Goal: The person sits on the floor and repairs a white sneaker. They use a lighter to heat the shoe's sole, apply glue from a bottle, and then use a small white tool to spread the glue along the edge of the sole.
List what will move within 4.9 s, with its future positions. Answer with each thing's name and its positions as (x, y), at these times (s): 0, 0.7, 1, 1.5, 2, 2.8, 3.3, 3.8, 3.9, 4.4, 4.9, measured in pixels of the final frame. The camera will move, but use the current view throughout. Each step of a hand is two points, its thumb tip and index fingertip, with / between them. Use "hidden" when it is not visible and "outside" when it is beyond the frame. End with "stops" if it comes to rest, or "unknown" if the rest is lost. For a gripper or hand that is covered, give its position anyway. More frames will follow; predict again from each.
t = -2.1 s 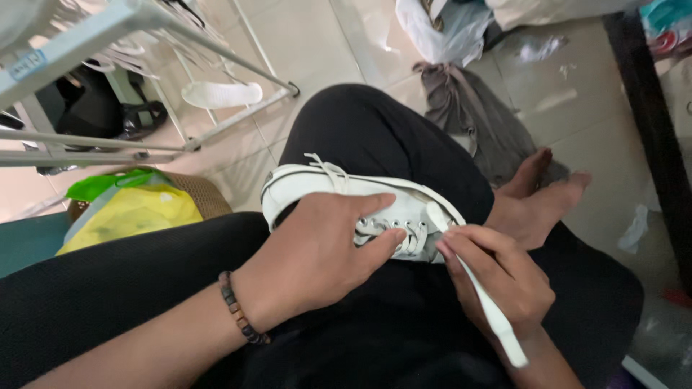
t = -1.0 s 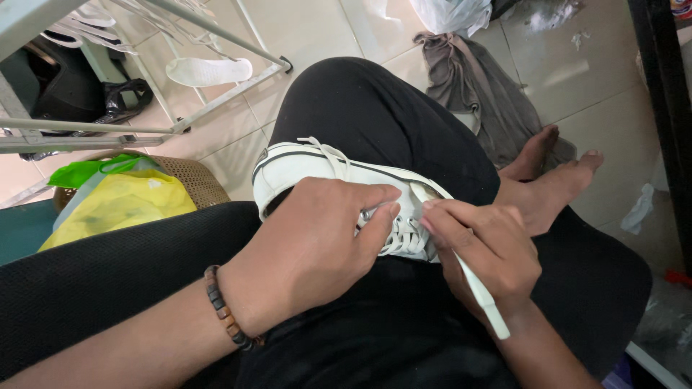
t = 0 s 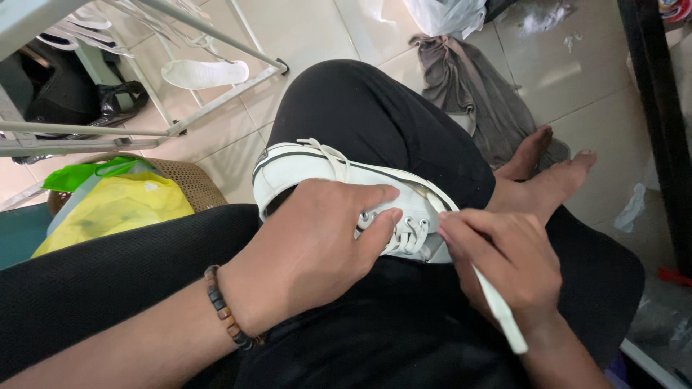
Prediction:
small white plastic spoon: (477, 276) (480, 269) (494, 286) (487, 278) (483, 286) (484, 283) (481, 274) (469, 273) (463, 279) (482, 281) (491, 282)
left hand: (398, 222)/(397, 199) (399, 224)/(397, 198) (401, 226)/(397, 196) (394, 231)/(399, 199) (385, 236)/(408, 214) (395, 233)/(408, 202) (391, 235)/(410, 200) (398, 232)/(413, 174) stops
right hand: (447, 236)/(442, 227) (443, 235)/(441, 227) (458, 246)/(454, 235) (451, 238)/(448, 230) (447, 249)/(442, 239) (452, 244)/(450, 233) (448, 238)/(444, 229) (448, 241)/(443, 227) (443, 244)/(439, 227) (453, 241)/(447, 230) (459, 243)/(455, 234)

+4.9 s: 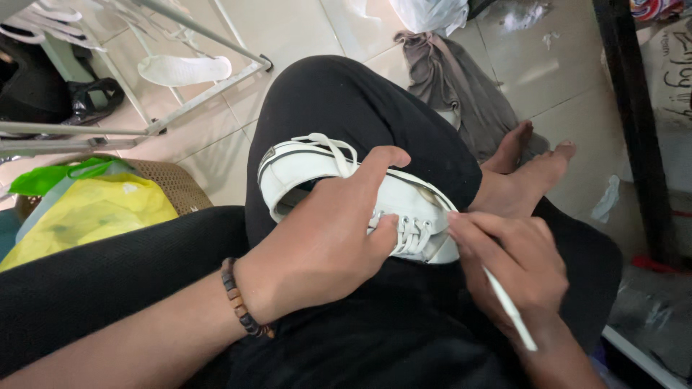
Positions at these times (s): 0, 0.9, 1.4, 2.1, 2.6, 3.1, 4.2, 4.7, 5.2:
small white plastic spoon: (488, 276) (486, 262) (486, 253) (496, 240) (491, 244) (501, 255) (494, 270) stops
left hand: (392, 225)/(407, 169) (392, 230)/(412, 175) (393, 229)/(413, 174) (391, 229)/(414, 167) (393, 228)/(416, 163) (392, 227)/(422, 164) (406, 235)/(404, 233) stops
right hand: (456, 238)/(451, 229) (452, 230)/(445, 223) (449, 223)/(442, 216) (443, 215)/(436, 207) (446, 219)/(433, 212) (452, 224)/(444, 217) (452, 239)/(443, 229) (448, 240)/(440, 234) (452, 241)/(439, 234)

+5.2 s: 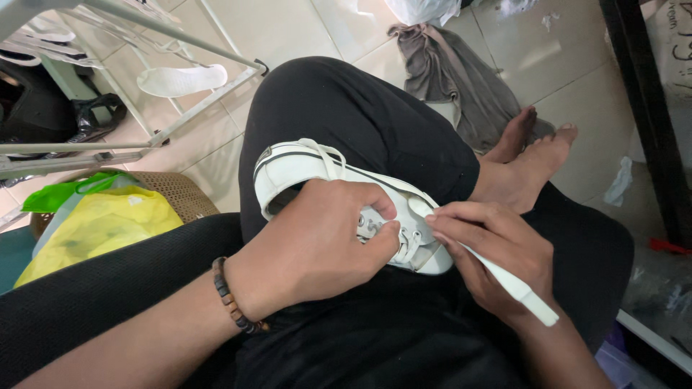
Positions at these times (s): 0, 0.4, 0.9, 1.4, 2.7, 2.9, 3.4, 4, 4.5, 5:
small white plastic spoon: (483, 263) (486, 265) (488, 266) (474, 285) (495, 288) (499, 302) (511, 305) (501, 297) (500, 299) (485, 304)
right hand: (443, 235)/(430, 229) (446, 243)/(432, 235) (445, 239)/(434, 230) (445, 247)/(437, 235) (456, 255)/(448, 246) (457, 265)/(449, 256) (465, 261)/(456, 252) (458, 261)/(449, 254) (457, 265)/(446, 256) (452, 261)/(446, 254)

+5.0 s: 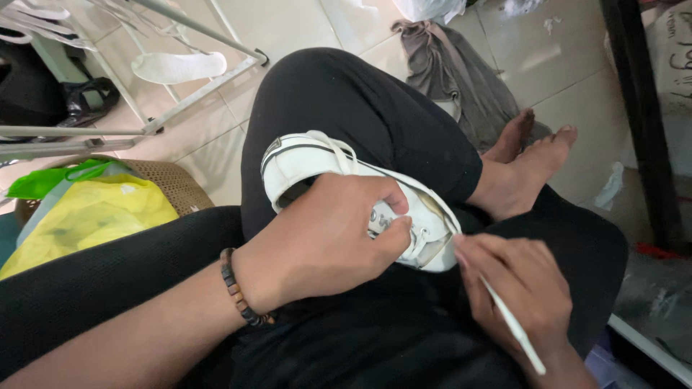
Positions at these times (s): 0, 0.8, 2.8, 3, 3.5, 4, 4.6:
white canvas sneaker: (361, 200) (359, 203) (349, 206) (363, 211) (376, 235) (407, 248) (415, 249)
small white plastic spoon: (496, 300) (498, 298) (629, 282) (669, 297) (513, 257) (516, 282) (510, 290)
left hand: (403, 229)/(403, 227) (400, 231)/(398, 230) (392, 233)/(392, 230) (391, 256)/(405, 245) (396, 285)/(424, 270) (413, 290)/(430, 271) (432, 288)/(444, 256)
right hand: (463, 257)/(457, 250) (461, 256)/(456, 249) (663, 300)/(621, 273) (625, 242)/(576, 255) (475, 250)/(445, 241) (461, 301)/(483, 242) (463, 292)/(487, 242)

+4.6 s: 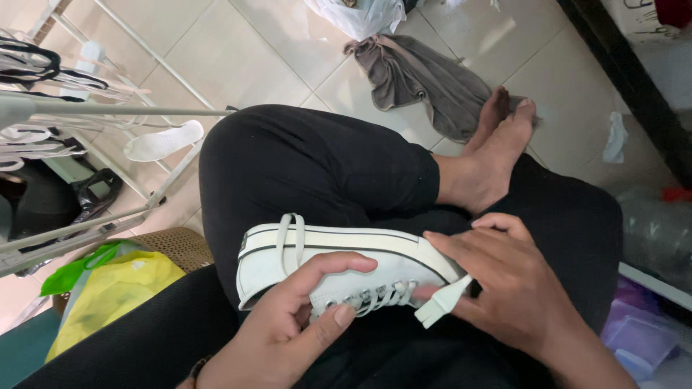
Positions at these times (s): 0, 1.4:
left hand: (353, 310)/(373, 273) (212, 249)/(179, 280)

